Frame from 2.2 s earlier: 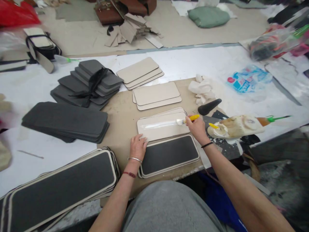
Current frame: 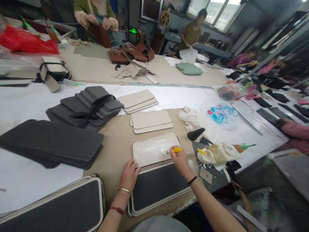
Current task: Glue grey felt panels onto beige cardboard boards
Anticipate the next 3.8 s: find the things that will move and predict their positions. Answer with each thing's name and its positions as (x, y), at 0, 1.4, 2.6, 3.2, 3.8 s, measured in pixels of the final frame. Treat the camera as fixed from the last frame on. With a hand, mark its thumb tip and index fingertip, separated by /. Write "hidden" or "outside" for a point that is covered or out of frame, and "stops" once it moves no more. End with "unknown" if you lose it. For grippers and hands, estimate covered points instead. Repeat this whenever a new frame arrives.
yellow-handled glue brush: (171, 151) (145, 150) (180, 156) (173, 146) (148, 146)
right hand: (172, 148)/(171, 150) (143, 150)/(142, 150) (180, 153)/(178, 155) (170, 144)/(168, 145) (147, 142)/(146, 145)

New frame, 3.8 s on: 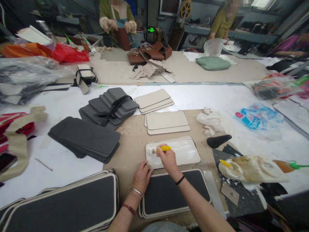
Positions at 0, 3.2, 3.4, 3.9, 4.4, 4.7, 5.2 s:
yellow-handled glue brush: (160, 150) hidden hidden (264, 212) (234, 185) (208, 158) (197, 150)
grey felt panel: (86, 136) hidden hidden (160, 152) (177, 179) (170, 160) (169, 154)

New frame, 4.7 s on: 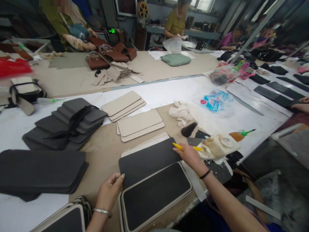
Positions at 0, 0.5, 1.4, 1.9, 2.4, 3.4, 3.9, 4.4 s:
yellow-handled glue brush: (181, 149) (173, 143) (172, 142) (172, 142) (173, 143) (175, 142) (176, 141) (175, 139)
grey felt panel: (150, 161) (149, 155) stops
beige cardboard board: (146, 146) (146, 146) (146, 146) (146, 146) (146, 146) (146, 146) (146, 146) (143, 153)
left hand: (126, 174)/(123, 181) (125, 167)/(125, 172) (126, 167)/(125, 171) (125, 168)/(123, 172) (126, 167)/(124, 167) (126, 167)/(124, 166) (126, 168)/(124, 166) (123, 163)/(122, 165)
right hand: (175, 148)/(177, 150) (170, 144)/(173, 144) (169, 144)/(172, 143) (169, 144)/(172, 144) (170, 145)/(173, 143) (171, 145)/(173, 142) (172, 141)/(173, 142) (170, 141)/(173, 143)

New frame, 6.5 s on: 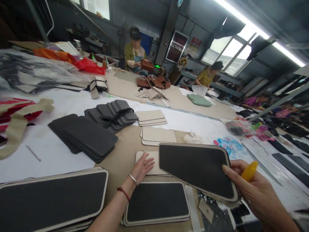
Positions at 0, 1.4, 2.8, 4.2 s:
yellow-handled glue brush: (248, 175) (196, 206) (192, 199) (189, 198)
grey felt panel: (196, 168) (160, 201) (159, 198) (160, 201)
beige cardboard board: (196, 169) (160, 202) stops
left hand: (144, 152)/(149, 154) (135, 192)/(137, 189) (138, 192)/(134, 195) (138, 193)/(130, 201)
right hand: (223, 170)/(222, 170) (189, 201)/(190, 206) (185, 195)/(188, 201) (184, 197)/(185, 201)

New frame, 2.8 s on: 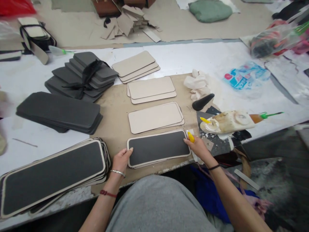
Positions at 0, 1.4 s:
left hand: (135, 148)/(134, 150) (136, 149)/(130, 156)

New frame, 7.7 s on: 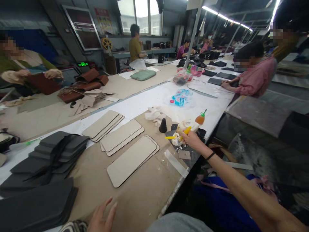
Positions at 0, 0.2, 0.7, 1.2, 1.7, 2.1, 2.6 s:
yellow-handled glue brush: (185, 134) (187, 131) (178, 134) (179, 134) (182, 132) (186, 134) (186, 134)
beige cardboard board: (132, 160) (132, 160) (135, 157) (140, 167) (144, 171) (142, 167) (138, 165)
right hand: (178, 131)/(179, 138) (183, 131)/(184, 134) (175, 137)/(175, 136) (177, 135)/(178, 137) (180, 132)/(179, 134) (184, 133)/(184, 135) (184, 133)/(184, 135)

